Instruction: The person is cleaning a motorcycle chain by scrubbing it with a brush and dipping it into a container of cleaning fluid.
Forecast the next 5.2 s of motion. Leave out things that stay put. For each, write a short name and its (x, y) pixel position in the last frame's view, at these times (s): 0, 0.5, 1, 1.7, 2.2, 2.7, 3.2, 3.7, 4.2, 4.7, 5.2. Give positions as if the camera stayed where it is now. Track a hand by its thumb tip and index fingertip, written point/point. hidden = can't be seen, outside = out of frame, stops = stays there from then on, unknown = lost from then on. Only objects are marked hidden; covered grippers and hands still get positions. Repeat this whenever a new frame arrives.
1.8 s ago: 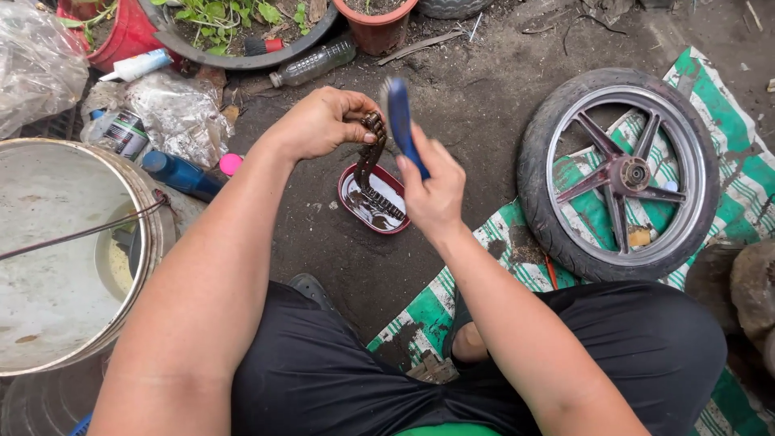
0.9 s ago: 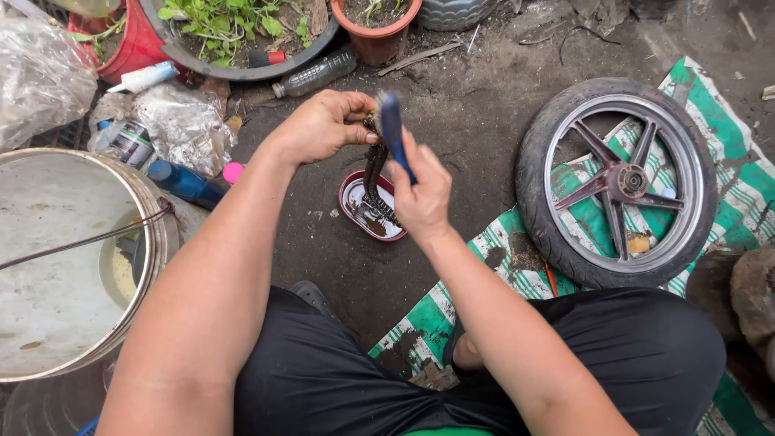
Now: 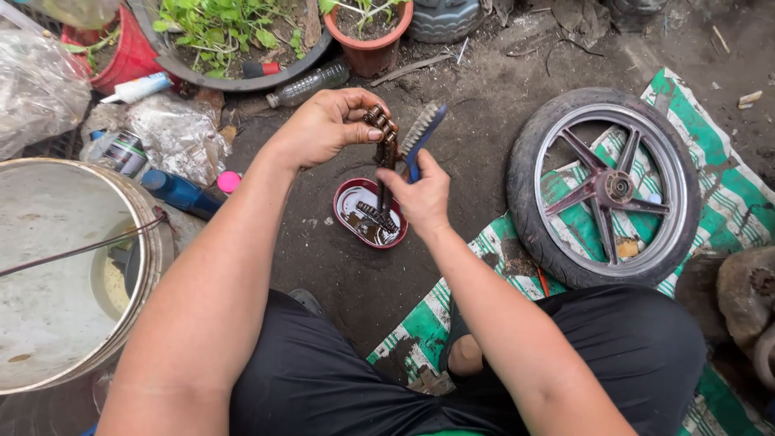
greasy motorcycle chain: (386, 161) (419, 172) (397, 178) (367, 177) (371, 179) (374, 169) (376, 167) (377, 163) (402, 142) (427, 157) (415, 141)
blue-handled scrub brush: (420, 139) (479, 114) (445, 117) (400, 146) (392, 141) (393, 183) (404, 191) (415, 189) (473, 124) (532, 88) (520, 82)
left hand: (384, 138)/(391, 114) (388, 178)/(395, 157) (406, 155)/(411, 134) (374, 152)/(380, 131) (380, 149)/(390, 134) (370, 137)/(378, 122) (373, 139)/(381, 123) (375, 132)/(384, 114) (365, 125)/(370, 104) (414, 181)/(421, 163) (446, 155)/(433, 103)
right hand: (376, 169)/(396, 159) (427, 150)/(443, 136) (424, 155)/(436, 127) (406, 176)/(404, 148) (402, 165)/(397, 135) (395, 203)/(396, 181) (405, 212)/(407, 192) (392, 210)/(407, 192) (424, 158)/(437, 138) (449, 128)/(468, 106) (434, 131)/(456, 107)

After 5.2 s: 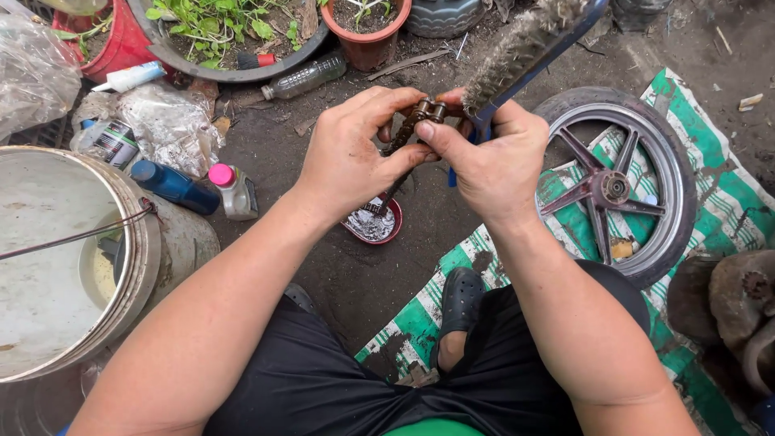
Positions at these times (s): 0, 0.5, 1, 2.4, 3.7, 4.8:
greasy motorcycle chain: (408, 131) (400, 126) (384, 157) (386, 162) (402, 173) (432, 140)
blue-handled scrub brush: (515, 73) (484, 64) (497, 82) (404, 94) (419, 94) (386, 178)
left hand: (439, 146)/(426, 93) (412, 124)/(407, 88) (397, 120)/(382, 91) (384, 134)/(382, 110) (375, 160)/(370, 171) (412, 140)/(422, 112)
right hand: (428, 122)/(451, 97) (406, 105)/(431, 87) (458, 80)/(462, 76) (369, 170)/(378, 136) (386, 143)/(397, 126) (395, 201)/(393, 170)

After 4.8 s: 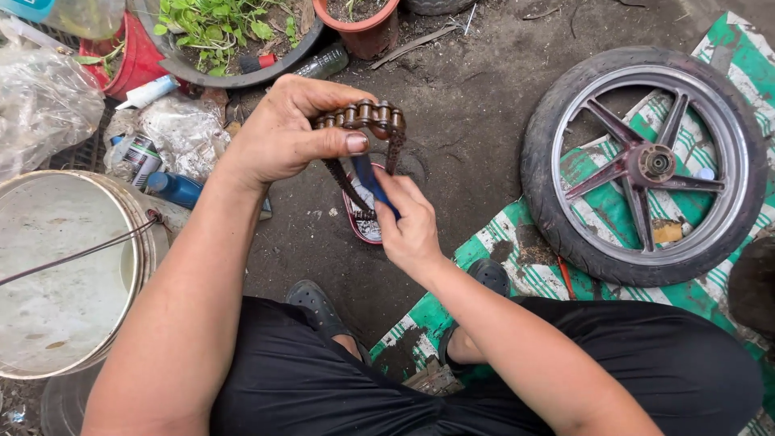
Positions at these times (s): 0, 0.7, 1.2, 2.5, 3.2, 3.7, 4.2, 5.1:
greasy motorcycle chain: (392, 143) (388, 126) (389, 124) (391, 148) (353, 154) (334, 83) (332, 111) (329, 174)
blue-handled scrub brush: (369, 179) (364, 164) (376, 175) (419, 202) (392, 234) (403, 235) (477, 154) (403, 168)
left hand: (366, 145)/(381, 113) (355, 100)/(388, 70) (350, 93)/(388, 62) (377, 122)/(403, 95) (365, 126)/(376, 107) (363, 101)/(364, 83) unknown
right hand: (381, 202)/(376, 170) (372, 194)/(368, 167) (389, 206)/(382, 184) (372, 204)/(389, 200) (411, 260)/(405, 255) (429, 254)/(426, 251) (521, 193)/(501, 171) (434, 192)/(416, 177)

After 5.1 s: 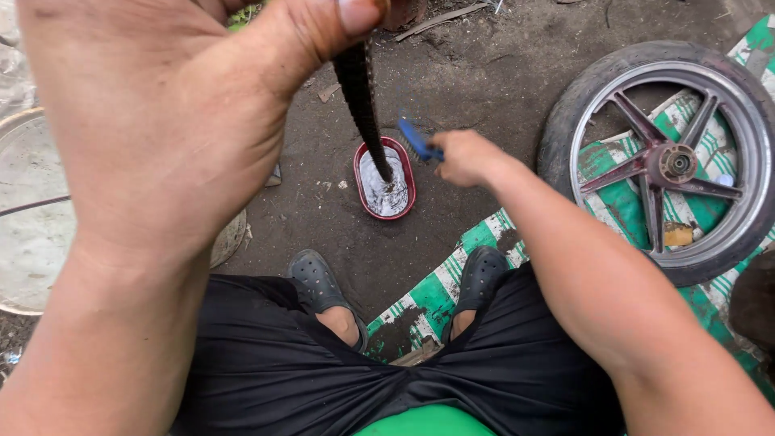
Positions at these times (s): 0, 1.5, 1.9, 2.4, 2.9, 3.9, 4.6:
greasy motorcycle chain: (363, 107) (231, 192) (292, 240) (311, 239) (315, 230) (348, 123) (361, 200)
blue-handled scrub brush: (419, 142) (416, 215) (415, 212) (405, 200) (405, 200) (397, 183) hidden
left hand: (355, 30)/outside (74, 232)/(15, 117) (201, 321)/(172, 277) (243, 309)/(231, 280) (251, 265)/(242, 243) (338, 24)/(321, 43) (331, 227)/(322, 218)
right hand: (448, 168)/(431, 153) (379, 174)/(392, 161) (391, 165)/(387, 164) (401, 174)/(388, 171) (371, 170)/(398, 161) (348, 203)/(350, 177) (387, 171)/(385, 180)

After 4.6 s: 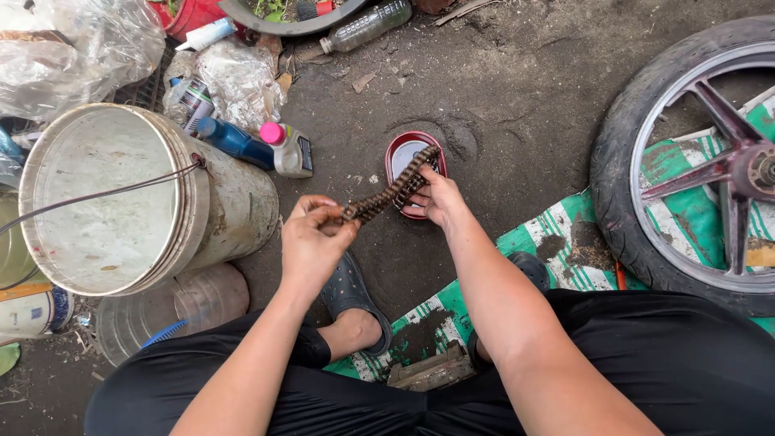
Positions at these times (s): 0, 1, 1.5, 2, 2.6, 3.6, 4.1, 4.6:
greasy motorcycle chain: (390, 196) (396, 196) (387, 198) (415, 174) (419, 175) (426, 177) (427, 177) (424, 183)
blue-handled scrub brush: hidden (438, 202) (432, 177) (451, 216) hidden (440, 207) (451, 185) (441, 182)
left hand: (354, 226)/(346, 216) (357, 225)/(348, 219) (395, 160)/(384, 166) (403, 175)/(394, 171) (403, 186)/(397, 179) (417, 196)/(403, 171) (404, 180)/(406, 160) (399, 192)/(393, 178)
right hand: (420, 165)/(419, 174) (397, 172)/(414, 162) (382, 187)/(400, 163) (402, 176)/(440, 165) (432, 175)/(440, 164) (458, 219)/(464, 220) (472, 204)/(478, 202) (458, 211)/(463, 196)

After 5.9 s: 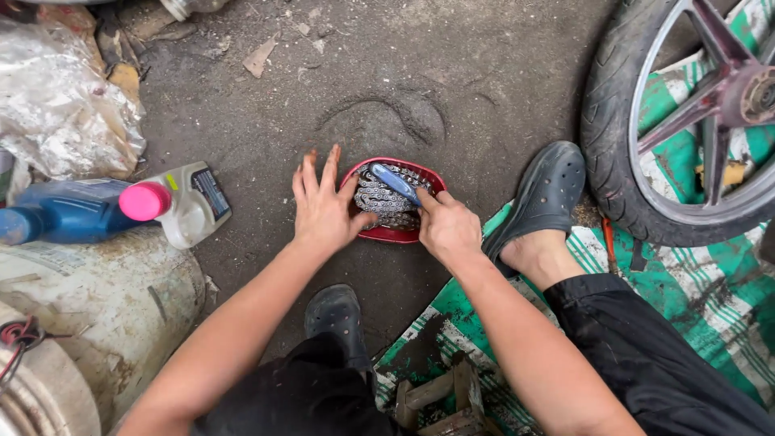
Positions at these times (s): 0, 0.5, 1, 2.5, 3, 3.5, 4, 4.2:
greasy motorcycle chain: (387, 197) (389, 192) (389, 193) (382, 165) (380, 167) (378, 166) (379, 164) (378, 160)
blue-handled scrub brush: (397, 185) (416, 182) (424, 186) (369, 169) (375, 185) (379, 188) (378, 163) (374, 179)
red oval container: (392, 200) (394, 194) (394, 197) (383, 174) (380, 175) (381, 175) (383, 170) (380, 168)
left hand: (373, 217)/(357, 183) (374, 229)/(353, 194) (372, 223)/(356, 189) (350, 180)/(348, 158) (347, 179)/(336, 162) stops
right hand: (429, 215)/(423, 194) (441, 214)/(437, 193) (446, 214)/(443, 193) (403, 213)/(390, 179) (413, 225)/(398, 193) (416, 221)/(400, 192) (415, 208)/(399, 177) (408, 224)/(396, 191)

